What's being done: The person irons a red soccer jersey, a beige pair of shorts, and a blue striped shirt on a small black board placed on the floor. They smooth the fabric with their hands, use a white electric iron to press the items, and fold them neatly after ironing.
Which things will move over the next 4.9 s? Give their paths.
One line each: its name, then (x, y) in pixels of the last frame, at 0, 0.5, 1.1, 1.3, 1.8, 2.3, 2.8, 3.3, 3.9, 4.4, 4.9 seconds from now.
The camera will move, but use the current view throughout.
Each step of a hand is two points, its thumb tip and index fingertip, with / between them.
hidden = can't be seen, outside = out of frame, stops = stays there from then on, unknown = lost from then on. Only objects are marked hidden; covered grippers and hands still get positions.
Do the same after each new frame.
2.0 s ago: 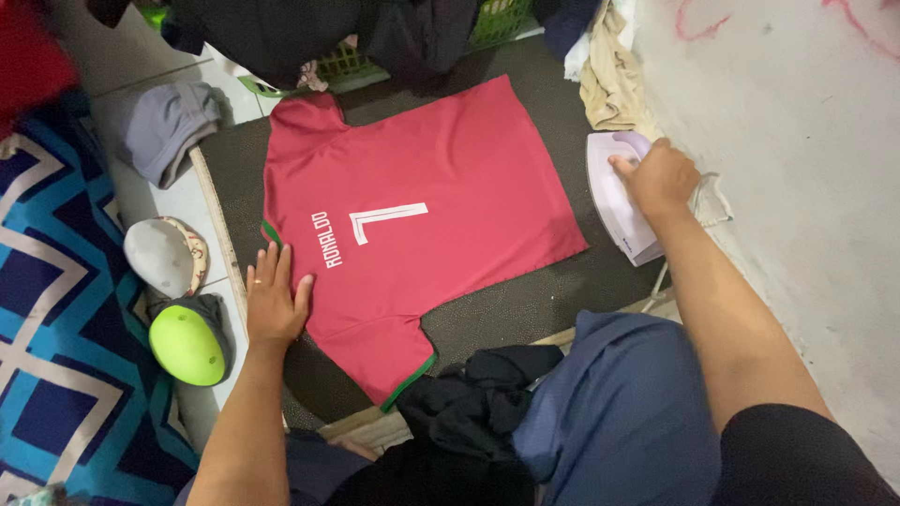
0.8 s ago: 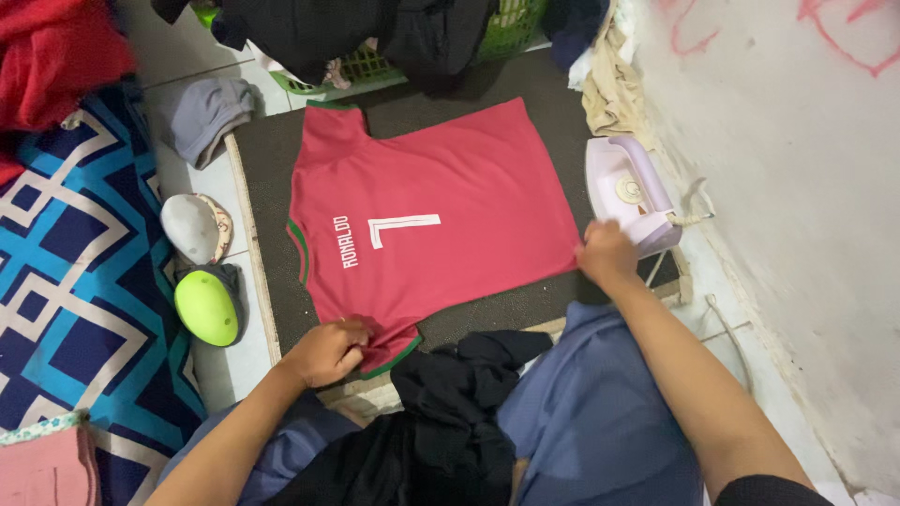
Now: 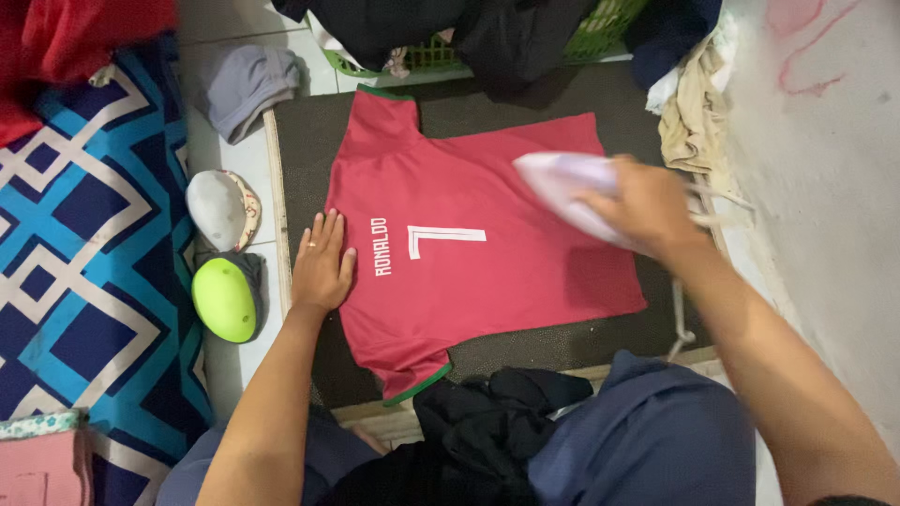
white and lilac electric iron: (588, 197) (418, 225) (393, 203) (404, 217) (433, 200) (480, 179) (524, 192) (561, 216) (621, 233) (653, 243) (703, 248)
left hand: (351, 249)/(338, 215) (349, 250)/(327, 210) (350, 250)/(326, 209) (349, 251)/(334, 211) (348, 251)/(347, 217) (349, 251)/(346, 217) (349, 252)/(346, 219) (349, 254)/(347, 219) (351, 254)/(348, 219) (349, 255)/(344, 220) (337, 333)/(351, 281)
right hand: (579, 201)/(614, 181) (395, 218)/(422, 203) (359, 192)/(387, 177) (374, 211)/(397, 193) (403, 188)/(430, 174) (450, 164)/(483, 153) (498, 172)/(533, 162) (540, 197)/(576, 190) (604, 204)/(644, 203) (648, 211)/(686, 212) (629, 298)/(640, 300)

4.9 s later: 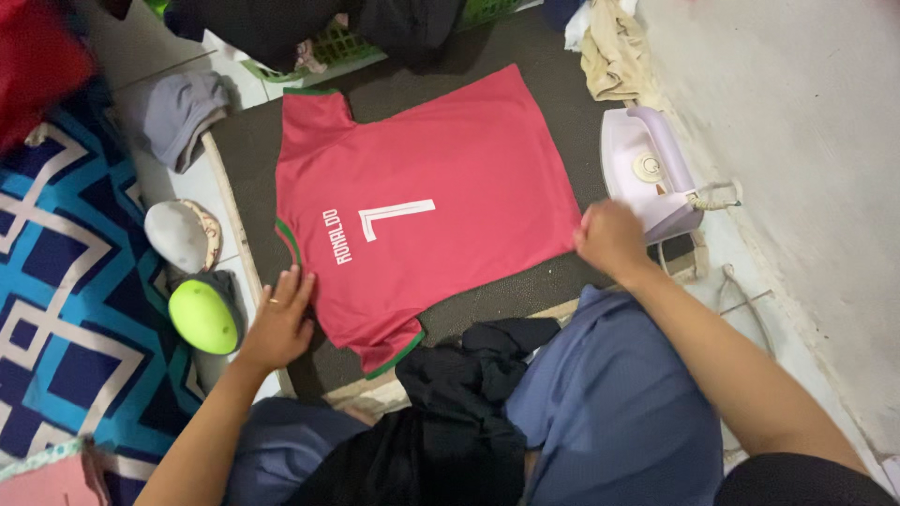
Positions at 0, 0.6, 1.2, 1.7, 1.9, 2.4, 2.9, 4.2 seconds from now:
left hand: (310, 323)/(311, 273) (342, 353)/(374, 322) (347, 348)/(364, 337) (329, 270)/(322, 282) (331, 274)/(318, 280) (401, 262)/(379, 230) (323, 179)/(289, 159) (343, 264)/(350, 249)
right hand: (577, 233)/(588, 233) (570, 244)/(565, 225) (581, 235)/(580, 230) (556, 181)/(570, 192) (554, 185)/(570, 193) (510, 199)/(545, 153) (516, 133)/(499, 108) (535, 150)/(528, 147)

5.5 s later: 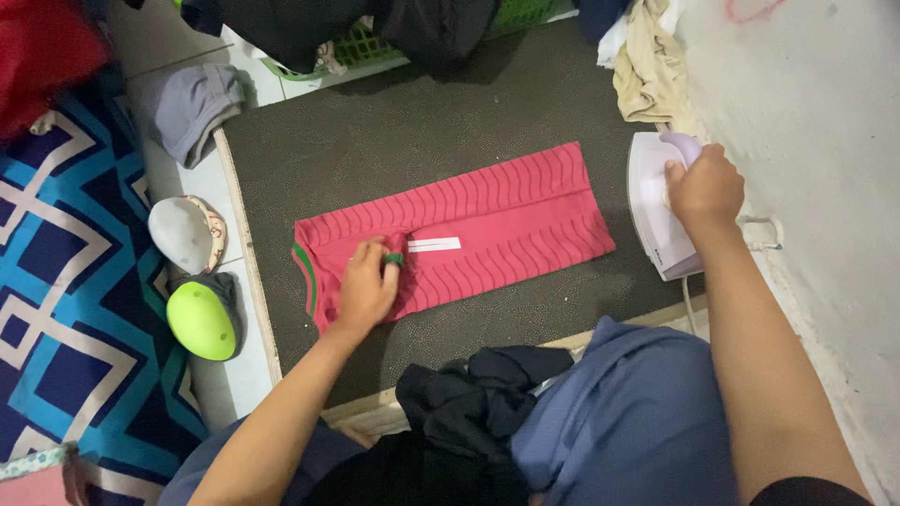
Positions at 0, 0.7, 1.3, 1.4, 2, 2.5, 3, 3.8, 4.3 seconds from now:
white and lilac electric iron: (671, 204) (500, 224) (373, 263) (367, 253) (367, 252) (374, 267) (376, 287) (409, 272) (419, 246)
left hand: (390, 262)/(384, 255) (359, 283)/(336, 245) (347, 298)/(317, 259) (346, 299)/(317, 259) (351, 313)/(315, 263) (336, 296)/(317, 261) (335, 293)/(318, 261) (331, 291)/(312, 256) (375, 266)/(353, 235)
right hand: (672, 165)/(705, 163) (475, 203)/(517, 185) (335, 245)/(353, 235) (327, 230)/(344, 221) (327, 234)/(344, 218) (331, 244)/(352, 230) (337, 268)/(358, 256) (367, 243)/(382, 238) (386, 218)/(402, 211)

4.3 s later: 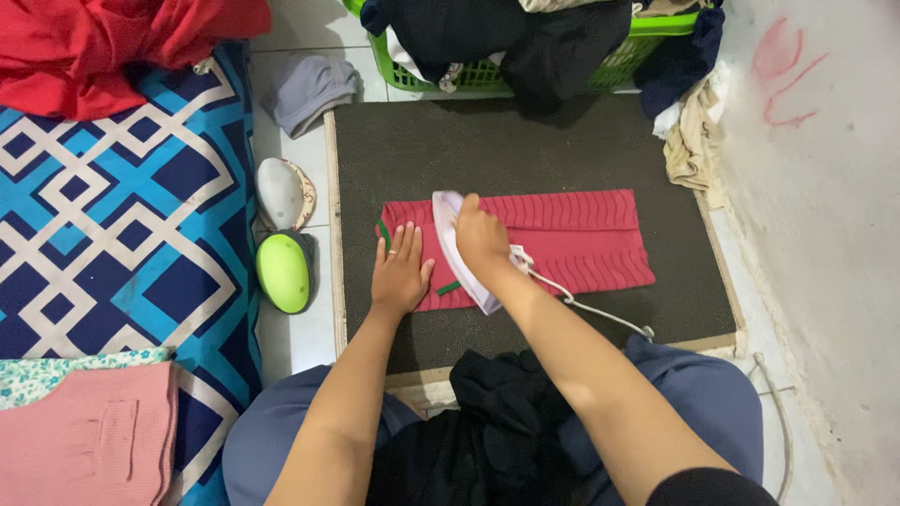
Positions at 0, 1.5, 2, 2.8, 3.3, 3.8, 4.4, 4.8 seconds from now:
white and lilac electric iron: (471, 250) (570, 265) (582, 260) (558, 213) (683, 236) (620, 290) (664, 287) (706, 274)
left hand: (430, 259)/(415, 228) (442, 261)/(424, 230) (441, 262)/(424, 230) (439, 261)/(423, 229) (440, 263)/(423, 231) (437, 260)/(421, 229) (432, 261)/(423, 227) (506, 213)/(500, 192)
right hand: (457, 217)/(472, 214) (558, 236)/(581, 233) (569, 231)/(596, 227) (534, 212)/(555, 192) (665, 211)/(684, 200) (594, 284)/(618, 269) (650, 256)/(679, 258) (698, 243)/(727, 247)

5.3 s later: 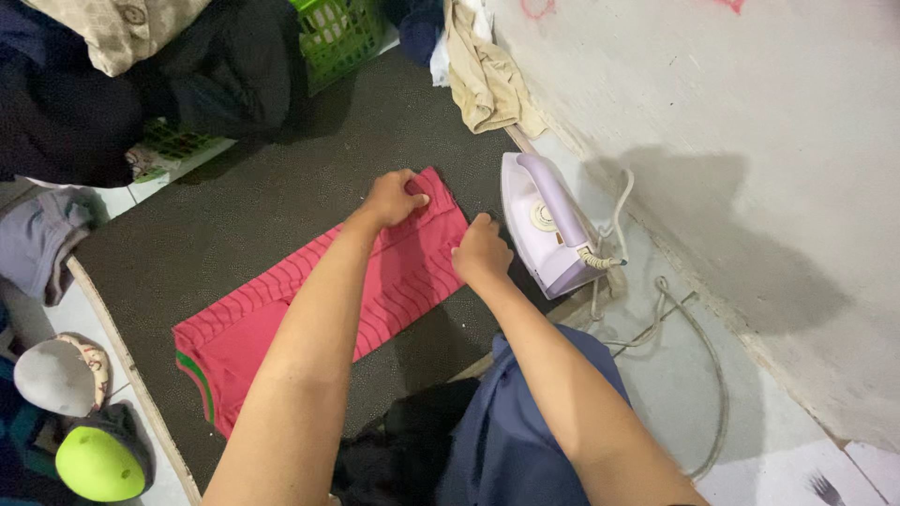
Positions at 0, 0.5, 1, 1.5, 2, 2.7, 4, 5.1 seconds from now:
red soccer jersey: (330, 295) (353, 277) (335, 294) (329, 291) (204, 338) (324, 300) stops
white and lilac electric iron: (548, 225) (548, 225) (548, 225) (548, 225) (548, 225) (550, 220) (283, 330) (305, 353)
left hand: (425, 200)/(417, 183) (349, 167)/(355, 152) (255, 287)/(265, 283) (253, 295)/(230, 290) (167, 279)/(173, 256) (335, 257)/(295, 231) (287, 373)/(224, 348) (293, 373)/(239, 349)
right hand: (454, 248)/(481, 227) (427, 247)/(433, 232) (311, 374)/(320, 360) (290, 401)/(300, 383) (264, 418)/(257, 391) (509, 190)/(548, 157) (243, 322)/(265, 298) (267, 351)/(293, 326)

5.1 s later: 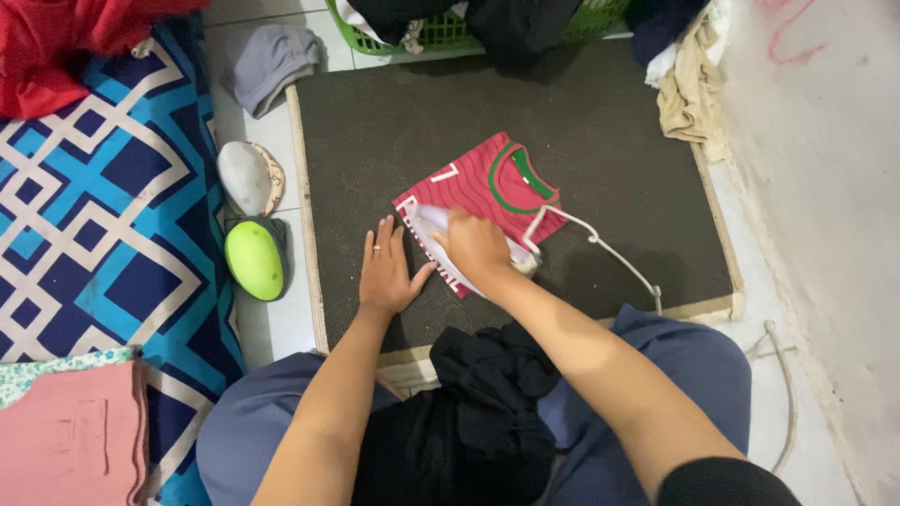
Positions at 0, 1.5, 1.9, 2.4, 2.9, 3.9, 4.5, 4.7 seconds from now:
red soccer jersey: (482, 214) (482, 214) (482, 214) (482, 214) (473, 227) (575, 124) (515, 198) (511, 197)
white and lilac electric iron: (467, 249) (554, 204) (554, 176) (622, 199) (706, 198) (706, 198) (706, 198) (681, 197)
left hand: (434, 264)/(396, 226) (467, 280)/(414, 220) (468, 280)/(415, 221) (467, 284)/(419, 220) (466, 180)/(440, 160) (517, 88)/(534, 73) (441, 184)/(446, 173) (508, 239)/(475, 189)
right hand: (432, 235)/(458, 225) (532, 181)/(561, 173) (533, 144)/(561, 139) (602, 164)/(634, 163) (580, 209)/(605, 187) (612, 184)/(647, 162) (612, 175)/(626, 159) (686, 165)/(713, 172)

